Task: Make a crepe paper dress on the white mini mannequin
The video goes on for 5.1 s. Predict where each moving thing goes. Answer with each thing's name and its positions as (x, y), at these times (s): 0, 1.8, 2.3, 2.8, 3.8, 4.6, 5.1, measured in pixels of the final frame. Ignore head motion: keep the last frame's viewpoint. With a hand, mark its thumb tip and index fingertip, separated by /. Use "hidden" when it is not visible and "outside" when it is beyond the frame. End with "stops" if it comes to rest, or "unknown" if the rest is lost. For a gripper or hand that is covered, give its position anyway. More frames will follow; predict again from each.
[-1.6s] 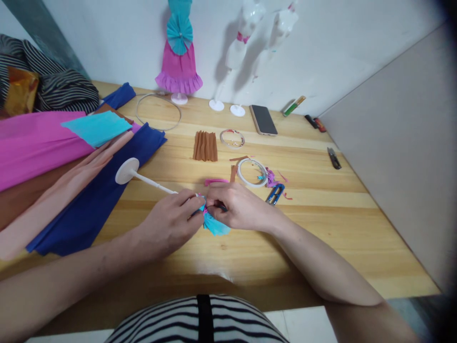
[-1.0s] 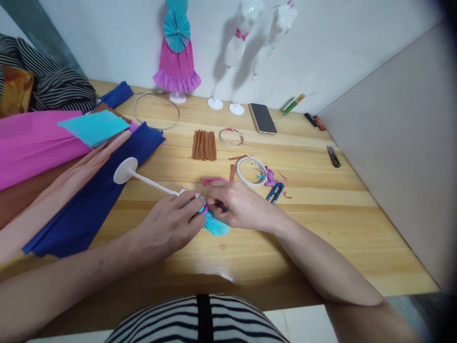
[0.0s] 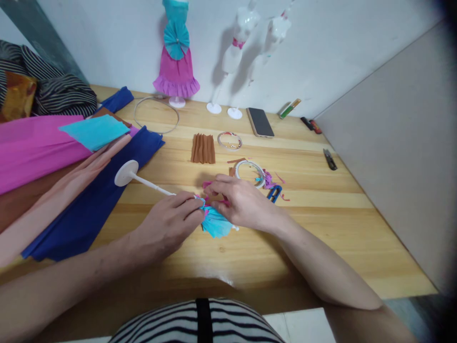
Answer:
white mini mannequin with turquoise paper bodice: (201, 212) (195, 220) (197, 220) (197, 220) (188, 215) stops
white tape roll: (249, 173) (249, 173) (249, 173) (247, 173) (224, 154) (219, 149) (233, 158)
small pink crepe paper offcut: (208, 185) hidden (257, 208) (263, 214) stops
left hand: (200, 217)/(202, 220) (197, 203)/(202, 211) (199, 206)/(202, 215) (200, 205)/(202, 217) (197, 188)/(198, 177) (213, 162)/(211, 171) (224, 173)/(221, 180)

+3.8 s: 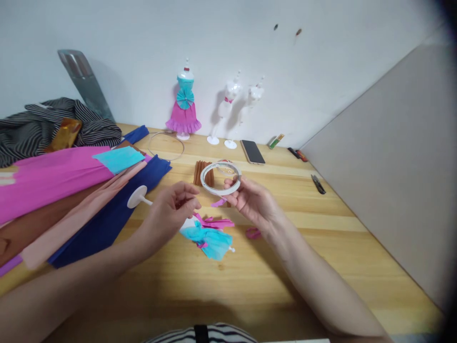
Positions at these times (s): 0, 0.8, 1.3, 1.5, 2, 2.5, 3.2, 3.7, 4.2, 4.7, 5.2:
white tape roll: (221, 178) (218, 173) (230, 180) (232, 180) (236, 186) (228, 159) (229, 185) (228, 187) (229, 187) (226, 179) (222, 171)
left hand: (201, 203)/(201, 195) (213, 184)/(211, 191) (222, 193)/(219, 199) (220, 194)/(219, 200) (222, 194)/(216, 206) (220, 178)/(221, 180) (210, 181)/(211, 188) (215, 182)/(219, 188) (220, 187)/(219, 193) (222, 193)/(220, 205) (207, 178)/(203, 185)
right hand: (237, 177)/(235, 179) (254, 173)/(251, 173) (248, 181)/(244, 180) (241, 187)/(239, 189) (243, 188)/(251, 197) (250, 179)/(253, 186) (237, 189)/(225, 185) (236, 190)/(226, 189) (234, 190)/(228, 182) (227, 201)/(224, 197) (261, 171)/(264, 177)

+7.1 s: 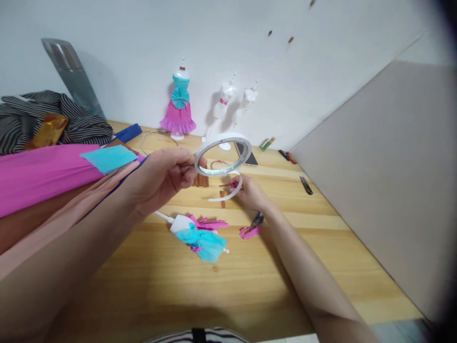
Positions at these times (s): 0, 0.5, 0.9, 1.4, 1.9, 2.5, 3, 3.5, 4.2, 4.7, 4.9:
white tape roll: (223, 154) (225, 157) (225, 158) (227, 159) (226, 158) (226, 159) (226, 157) (234, 167) (240, 171) (234, 163) (228, 155)
small pink crepe paper offcut: (251, 232) (251, 232) (251, 232) (244, 231) (241, 235) stops
curled white tape strip: (236, 191) (236, 191) (237, 190) (238, 191) (237, 191) (236, 189) (237, 190) (247, 207) (262, 216) (259, 203) (255, 196)
purple crepe paper scraps: (235, 184) (244, 188) (244, 193) hidden hidden hidden hidden hidden hidden hidden hidden
left hand: (195, 158)/(198, 166) (197, 161)/(207, 168) (198, 162)/(208, 170) (201, 162)/(207, 171) (200, 162)/(201, 172) (199, 163)/(198, 173) (197, 162)/(200, 171) (203, 170)/(204, 179) (209, 175)/(213, 184) (206, 169)/(206, 176) (197, 158)/(195, 167)
right hand: (230, 190)/(230, 190) (235, 191)/(237, 195) (240, 199)/(241, 200) (246, 233)/(246, 232) (273, 203)/(271, 204) (262, 201)/(268, 204) (266, 192)/(267, 197) (252, 207)/(259, 209) unknown

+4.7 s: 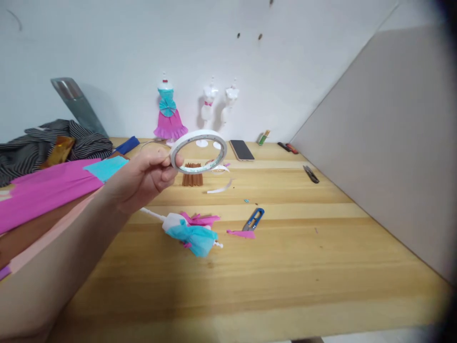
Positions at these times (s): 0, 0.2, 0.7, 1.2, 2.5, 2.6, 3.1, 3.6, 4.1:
white tape roll: (199, 152) (192, 144) (192, 154) (196, 158) (201, 162) (200, 162) (199, 161) (200, 162) (202, 166)
blue thread snips: (253, 220) (253, 220) (249, 225) (266, 202) (215, 182) (215, 182) (215, 184) (210, 181) (207, 180)
curled white tape strip: (227, 186) (223, 180) (212, 182) (211, 183) hidden hidden hidden hidden hidden
left hand: (175, 160)/(171, 165) (165, 151)/(162, 159) (173, 160)/(180, 164) (181, 165)/(177, 172) (195, 175)/(193, 185) (195, 175)/(192, 185) (194, 178)/(190, 187) stops

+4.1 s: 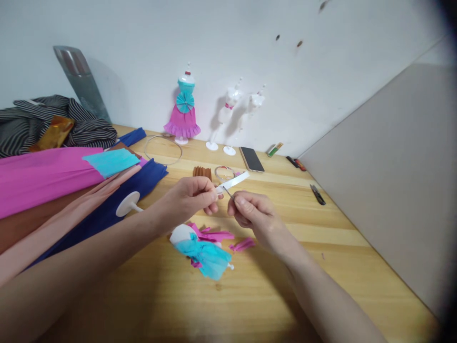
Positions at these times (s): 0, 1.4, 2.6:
white tape roll: (231, 182) (243, 205) (269, 224)
blue thread snips: (231, 196) (225, 213) (225, 213)
left hand: (218, 197)/(216, 206) (226, 222)/(219, 237) (221, 206)/(214, 215)
right hand: (234, 197)/(232, 218) (259, 224)/(249, 234) (241, 214)/(232, 195)

